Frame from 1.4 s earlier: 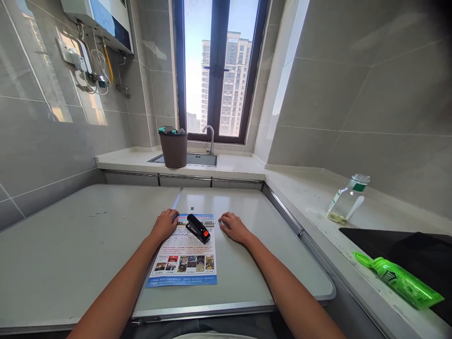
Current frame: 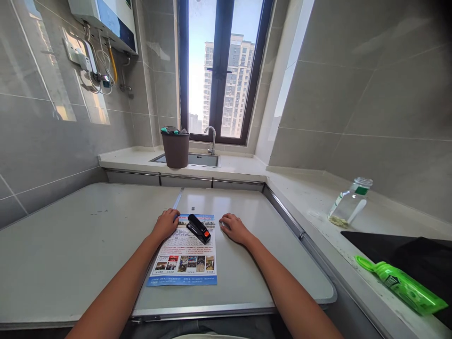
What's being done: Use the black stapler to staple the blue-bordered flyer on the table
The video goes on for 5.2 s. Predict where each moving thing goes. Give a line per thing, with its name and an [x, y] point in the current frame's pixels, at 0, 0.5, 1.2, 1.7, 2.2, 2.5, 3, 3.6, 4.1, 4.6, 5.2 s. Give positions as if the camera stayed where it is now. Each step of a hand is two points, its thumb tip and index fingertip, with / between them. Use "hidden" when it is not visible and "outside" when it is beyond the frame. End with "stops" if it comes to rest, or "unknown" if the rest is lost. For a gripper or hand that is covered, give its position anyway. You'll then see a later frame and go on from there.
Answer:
black stapler: [198, 229] [198, 229] [199, 226] [224, 222] stops
blue-bordered flyer: [186, 249] [186, 249] [192, 249] [218, 241] stops
right hand: [223, 227]/[219, 223] [222, 226]/[218, 222] [200, 233]/[195, 222] [224, 228]/[221, 222] stops

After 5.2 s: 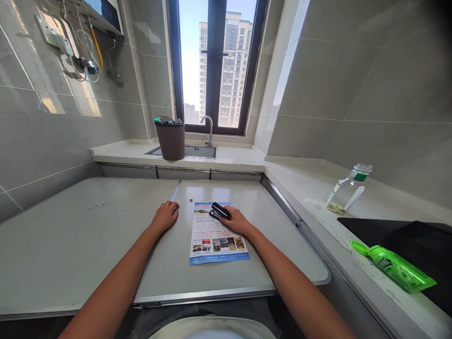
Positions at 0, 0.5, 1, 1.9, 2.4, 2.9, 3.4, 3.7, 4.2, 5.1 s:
left hand: [177, 210]/[178, 208] [177, 210]/[178, 208] [176, 211]/[178, 208] [197, 214]/[200, 213] [204, 223]/[207, 218] [205, 223]/[209, 219] [204, 224]/[209, 220] [204, 224]/[207, 218] [204, 224]/[205, 219] [204, 215]/[204, 211]
right hand: [221, 219]/[218, 212] [221, 219]/[218, 211] [222, 220]/[218, 212] [222, 219]/[220, 213] [218, 221]/[217, 217] [223, 221]/[219, 214] [232, 218]/[223, 213] [233, 219]/[224, 213] [220, 225]/[218, 216] [226, 216]/[214, 211]

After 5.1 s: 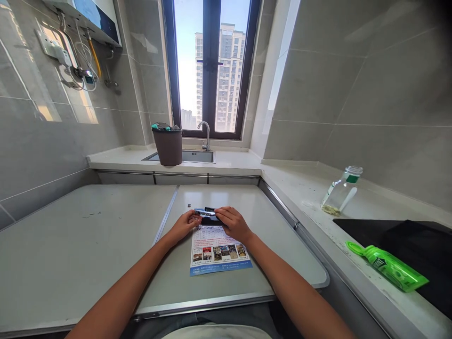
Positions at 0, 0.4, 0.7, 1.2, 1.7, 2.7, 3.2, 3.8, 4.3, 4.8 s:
black stapler: [211, 216] [210, 221] [210, 219] [217, 215] [217, 219] [216, 228] [213, 229] [221, 225] stops
left hand: [202, 220]/[202, 216] [200, 219]/[200, 214] [200, 220]/[202, 215] [193, 214]/[194, 210] [195, 210]/[195, 213] [209, 220]/[210, 231] [208, 223]/[212, 231] [188, 212]/[190, 216] [190, 217]/[190, 218] [192, 208]/[196, 203]
right hand: [224, 221]/[212, 216] [217, 224]/[207, 222] [220, 221]/[208, 221] [221, 219]/[217, 212] [217, 226]/[217, 218] [208, 227]/[204, 220] [211, 224]/[205, 221] [246, 212]/[243, 209] [244, 212]/[242, 212] [242, 211]/[239, 212]

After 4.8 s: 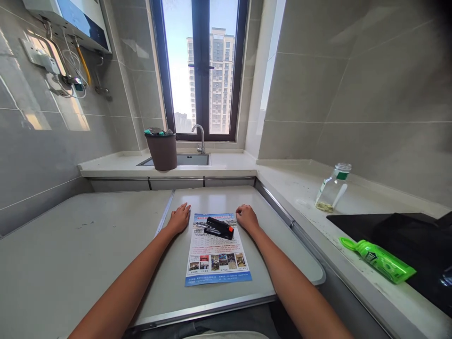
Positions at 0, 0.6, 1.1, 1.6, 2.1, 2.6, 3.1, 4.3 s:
left hand: [188, 213]/[192, 208] [185, 225]/[191, 223] [187, 226]/[191, 225] [197, 222]/[197, 221] [198, 221]/[197, 219] [201, 225]/[200, 221] [201, 227]/[203, 227] [203, 233]/[207, 234]
right hand: [239, 213]/[236, 214] [238, 213]/[233, 208] [233, 213]/[226, 212] [231, 216]/[224, 214] [228, 214]/[224, 215] [215, 235]/[209, 221] stops

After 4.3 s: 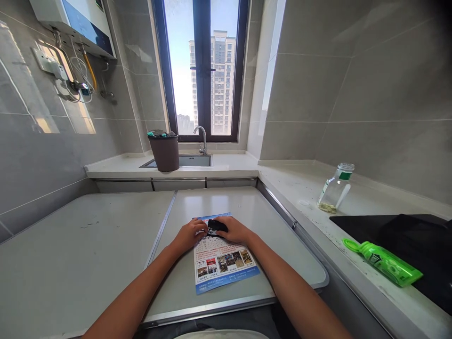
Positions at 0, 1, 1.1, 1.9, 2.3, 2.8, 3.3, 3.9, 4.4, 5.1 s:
left hand: [205, 233]/[208, 234] [204, 227]/[208, 229] [205, 228]/[208, 230] [204, 230]/[208, 231] [204, 230]/[207, 231] [204, 230]/[207, 231] [204, 230]/[207, 232] [204, 227]/[207, 228] [204, 227]/[207, 229] [202, 224]/[208, 223]

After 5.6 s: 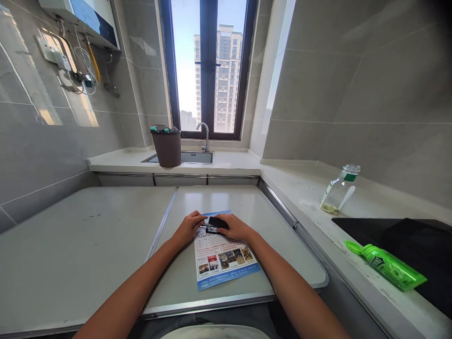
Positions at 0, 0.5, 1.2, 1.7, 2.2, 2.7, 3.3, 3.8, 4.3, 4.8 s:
black stapler: [218, 225] [218, 225] [218, 225] [218, 225] [218, 225] [218, 225] [218, 225] [218, 226] [213, 232] [231, 211]
left hand: [204, 221]/[210, 219] [205, 221]/[208, 222] [205, 224]/[206, 224] [205, 225]/[205, 224] [205, 225]/[205, 224] [206, 226]/[206, 224] [205, 226]/[206, 225] [201, 227]/[203, 227] [206, 236]/[206, 227] [203, 223]/[202, 216]
right hand: [217, 231]/[211, 220] [217, 231]/[211, 220] [218, 231]/[212, 221] [217, 231]/[211, 220] [217, 231]/[211, 220] [217, 231]/[211, 220] [217, 231]/[211, 221] [218, 231]/[211, 220] [211, 238]/[205, 228] [230, 213]/[228, 204]

